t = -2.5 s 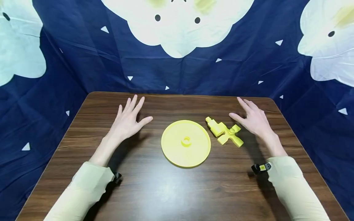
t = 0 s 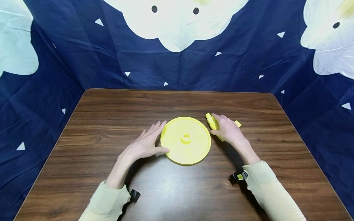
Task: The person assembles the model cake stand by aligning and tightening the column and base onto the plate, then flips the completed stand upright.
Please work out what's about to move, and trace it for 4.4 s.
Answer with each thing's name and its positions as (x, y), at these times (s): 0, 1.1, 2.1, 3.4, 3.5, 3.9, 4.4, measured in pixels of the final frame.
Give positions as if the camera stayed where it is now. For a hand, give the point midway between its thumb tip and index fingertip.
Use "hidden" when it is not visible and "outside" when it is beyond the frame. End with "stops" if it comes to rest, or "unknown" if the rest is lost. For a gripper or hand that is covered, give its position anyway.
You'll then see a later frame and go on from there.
yellow threaded column: (212, 122) (215, 116) (211, 120) (202, 122) (202, 122) (200, 123) (197, 128)
right hand: (207, 122) (211, 116) (207, 119) (197, 122) (197, 122) (195, 123) (192, 126)

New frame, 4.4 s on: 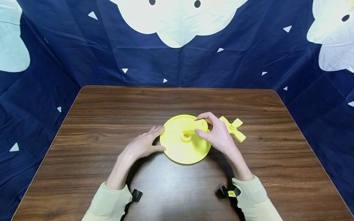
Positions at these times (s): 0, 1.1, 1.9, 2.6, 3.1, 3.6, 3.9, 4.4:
yellow threaded column: (197, 127) (191, 130) (187, 131) stops
right hand: (192, 125) (185, 127) (182, 126) (183, 125) (182, 127) stops

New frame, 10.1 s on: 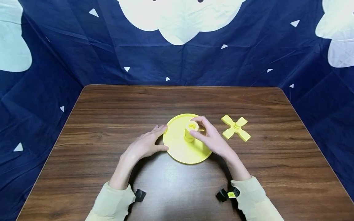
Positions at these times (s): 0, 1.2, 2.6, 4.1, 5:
right hand: (186, 127) (186, 127) (210, 125) (235, 129) (236, 131)

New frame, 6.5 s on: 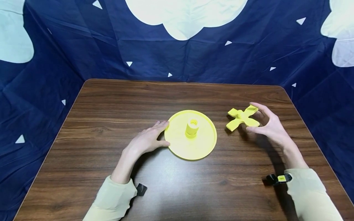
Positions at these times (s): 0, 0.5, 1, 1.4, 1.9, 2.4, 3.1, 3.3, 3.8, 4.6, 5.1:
yellow cross-shaped base: (242, 117) (242, 115) (232, 115) (227, 114) (218, 112) (208, 115) (199, 119) (198, 120) stops
right hand: (247, 117) (245, 113) (234, 110) (227, 108) (213, 106) (199, 112) (189, 121) (186, 124) (181, 129) (188, 123) (199, 122)

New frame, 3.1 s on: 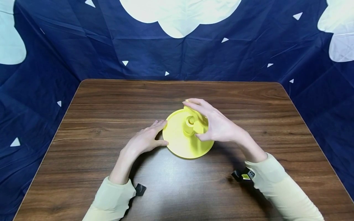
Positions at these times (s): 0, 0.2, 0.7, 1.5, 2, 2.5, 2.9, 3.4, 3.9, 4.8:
right hand: (186, 120) (183, 123) (178, 129) (185, 123) (196, 121) (197, 122) (198, 115) (199, 119) (201, 121) (197, 118)

